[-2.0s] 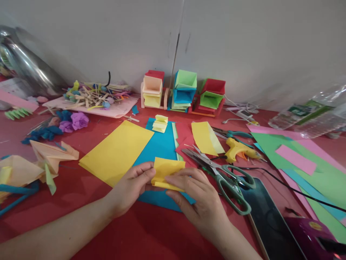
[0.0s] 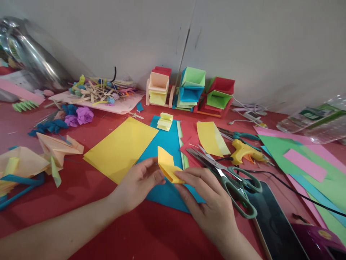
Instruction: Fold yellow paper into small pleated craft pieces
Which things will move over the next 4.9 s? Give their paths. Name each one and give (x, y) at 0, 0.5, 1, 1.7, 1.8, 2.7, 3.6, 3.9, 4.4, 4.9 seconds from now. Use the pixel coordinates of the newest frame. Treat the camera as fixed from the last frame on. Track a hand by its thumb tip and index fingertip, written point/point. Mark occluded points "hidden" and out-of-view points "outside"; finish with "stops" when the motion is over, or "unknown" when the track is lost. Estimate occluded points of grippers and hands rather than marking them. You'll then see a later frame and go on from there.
folded yellow paper piece: (169, 166) (168, 162) (174, 162) (174, 163) (175, 162) (175, 162) (173, 164) (171, 166) (169, 167) (174, 170)
left hand: (167, 169)/(173, 160) (165, 167)/(175, 159) (168, 173)/(173, 170) (169, 174)/(177, 173) (168, 171)/(175, 174) (171, 182)/(175, 176) (171, 180)/(175, 179) (166, 167)/(174, 172) (162, 164)/(161, 175) (171, 185)/(178, 172)
right hand: (181, 184)/(175, 175) (177, 184)/(174, 172) (182, 173)/(181, 175) (178, 175)/(182, 179) (179, 174)/(182, 178) (178, 174)/(180, 177) (176, 183)/(179, 178) (175, 183)/(175, 172) (175, 188)/(165, 182) (184, 181)/(178, 172)

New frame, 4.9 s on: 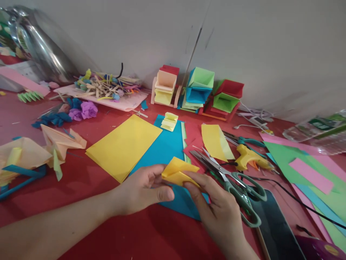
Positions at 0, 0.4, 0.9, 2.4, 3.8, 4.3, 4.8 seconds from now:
folded yellow paper piece: (179, 172) (177, 183) (175, 183) (180, 180) (172, 185) (174, 199) (171, 198)
left hand: (176, 187)/(183, 174) (175, 191)/(188, 174) (170, 180)/(184, 171) unknown
right hand: (188, 184)/(183, 174) (183, 193)/(167, 184) (184, 198)/(164, 188) (186, 181)/(180, 171) (192, 189)/(175, 174) (183, 188)/(182, 187) (182, 189)/(180, 191)

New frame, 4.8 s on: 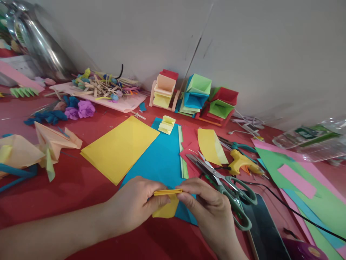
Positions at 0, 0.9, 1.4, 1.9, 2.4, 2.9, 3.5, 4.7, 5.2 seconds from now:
folded yellow paper piece: (167, 200) (166, 199) (162, 198) (171, 207) (169, 210) (170, 216) (170, 217) (174, 237) (182, 230)
left hand: (172, 195)/(158, 210) (176, 200)/(181, 201) (159, 170)/(179, 196) (165, 180)/(160, 198) (167, 184)/(152, 196) (166, 192)/(157, 201) (157, 187)/(155, 190) (168, 204)/(150, 214) (167, 204)/(154, 219)
right hand: (178, 192)/(176, 193) (181, 189)/(182, 188) (183, 189)/(181, 188) (189, 186)/(184, 194) (175, 188)/(172, 188) (176, 198)/(176, 201) (177, 193)/(177, 204) (172, 195)/(171, 201) (178, 187)/(178, 196)

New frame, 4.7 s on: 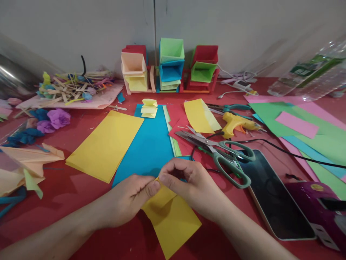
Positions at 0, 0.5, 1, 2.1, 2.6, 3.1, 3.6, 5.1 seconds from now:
folded yellow paper piece: (169, 214) (177, 206) (175, 213) (185, 204) (162, 191) (153, 191) (164, 190) (168, 200)
left hand: (160, 185)/(144, 200) (159, 186)/(150, 203) (161, 193)/(154, 210) (159, 181)/(161, 202) (157, 169)/(162, 175) (157, 179)/(162, 184) (160, 188)/(162, 194) (161, 185)/(160, 194)
right hand: (160, 176)/(160, 182) (165, 166)/(168, 176) (166, 172)/(167, 179) (176, 160)/(181, 171) (178, 165)/(168, 161) (172, 180)/(165, 181) (168, 171)/(172, 180) (163, 183)/(162, 183)

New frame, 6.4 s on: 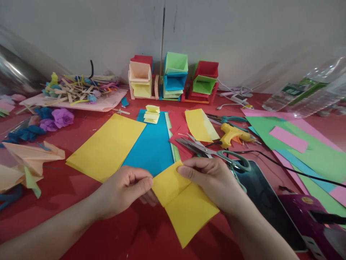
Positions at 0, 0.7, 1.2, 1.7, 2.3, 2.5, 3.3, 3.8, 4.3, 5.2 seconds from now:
folded yellow paper piece: (183, 201) (167, 206) (159, 189) (152, 188) (157, 186) (159, 187) (157, 181) (161, 192) (162, 196) (157, 193)
left hand: (156, 178)/(149, 197) (163, 190)/(167, 194) (156, 171)/(161, 177) (161, 176)/(166, 183) (163, 185)/(169, 180) (163, 183)/(171, 184) (165, 185)/(172, 191) (166, 196)/(172, 208) (168, 194)/(175, 210) (152, 173)/(150, 187)
right hand: (180, 167)/(180, 174) (169, 180)/(171, 187) (170, 179)/(164, 172) (165, 175)/(167, 178) (168, 173)/(172, 174) (169, 173)/(173, 172) (169, 180)/(175, 184) (163, 178)/(163, 185) (165, 175)/(164, 184) (161, 178)/(172, 190)

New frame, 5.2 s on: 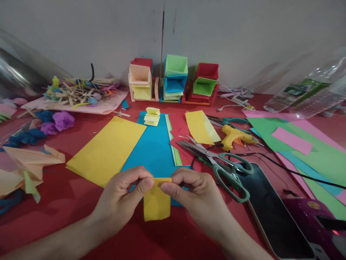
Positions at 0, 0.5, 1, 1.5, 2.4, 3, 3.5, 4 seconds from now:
folded yellow paper piece: (157, 199) (158, 202) (147, 196) (144, 198) (156, 184) (155, 180) (153, 183) (155, 173)
left hand: (152, 178)/(150, 191) (153, 176)/(142, 193) (149, 166)/(140, 181) (153, 168)/(144, 180) (162, 188)/(169, 197) (160, 182)/(166, 191) (160, 195)/(159, 202) (145, 177)/(160, 162)
right hand: (161, 183)/(172, 195) (160, 187)/(166, 200) (159, 193)/(164, 205) (161, 194)/(144, 185) (163, 183)/(174, 185) (158, 185)/(165, 184) (165, 177)/(167, 192) (164, 185)/(164, 156)

